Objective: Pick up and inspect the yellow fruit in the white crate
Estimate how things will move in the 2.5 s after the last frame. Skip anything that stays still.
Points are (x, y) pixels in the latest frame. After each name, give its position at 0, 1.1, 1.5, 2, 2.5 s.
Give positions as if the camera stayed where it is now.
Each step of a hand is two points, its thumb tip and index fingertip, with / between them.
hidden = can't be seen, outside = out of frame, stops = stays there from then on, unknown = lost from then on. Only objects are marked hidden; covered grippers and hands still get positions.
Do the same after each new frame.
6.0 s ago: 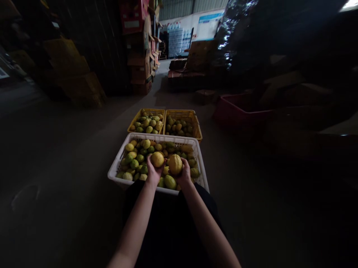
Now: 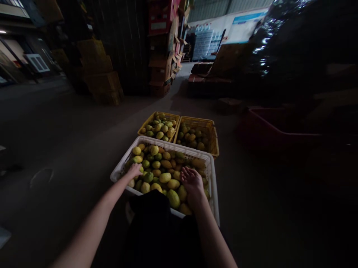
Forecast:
small bumpy green fruit: hidden hidden hidden (171, 150) (176, 156)
left hand: (143, 174)/(143, 168) (147, 170)/(143, 166) (147, 162)/(144, 162) (168, 144)/(172, 148) (177, 157)/(175, 153)
right hand: (186, 170)/(188, 168) (180, 169)/(184, 161) (182, 172)/(190, 162) unknown

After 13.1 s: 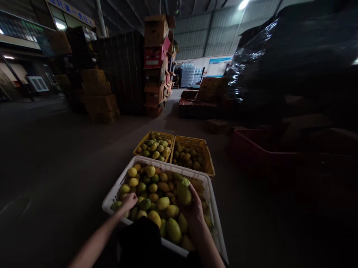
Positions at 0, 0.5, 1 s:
left hand: (136, 197)/(138, 199) (134, 207)/(135, 210) (132, 208)/(134, 209)

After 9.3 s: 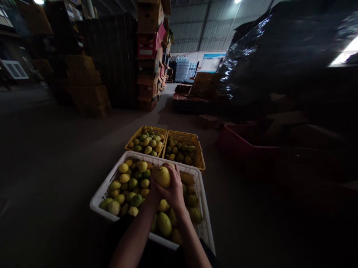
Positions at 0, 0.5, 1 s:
large smooth yellow fruit: (162, 176) (180, 174) (179, 180)
right hand: (154, 182)/(162, 167) (177, 173)/(183, 169) (184, 173)/(181, 173)

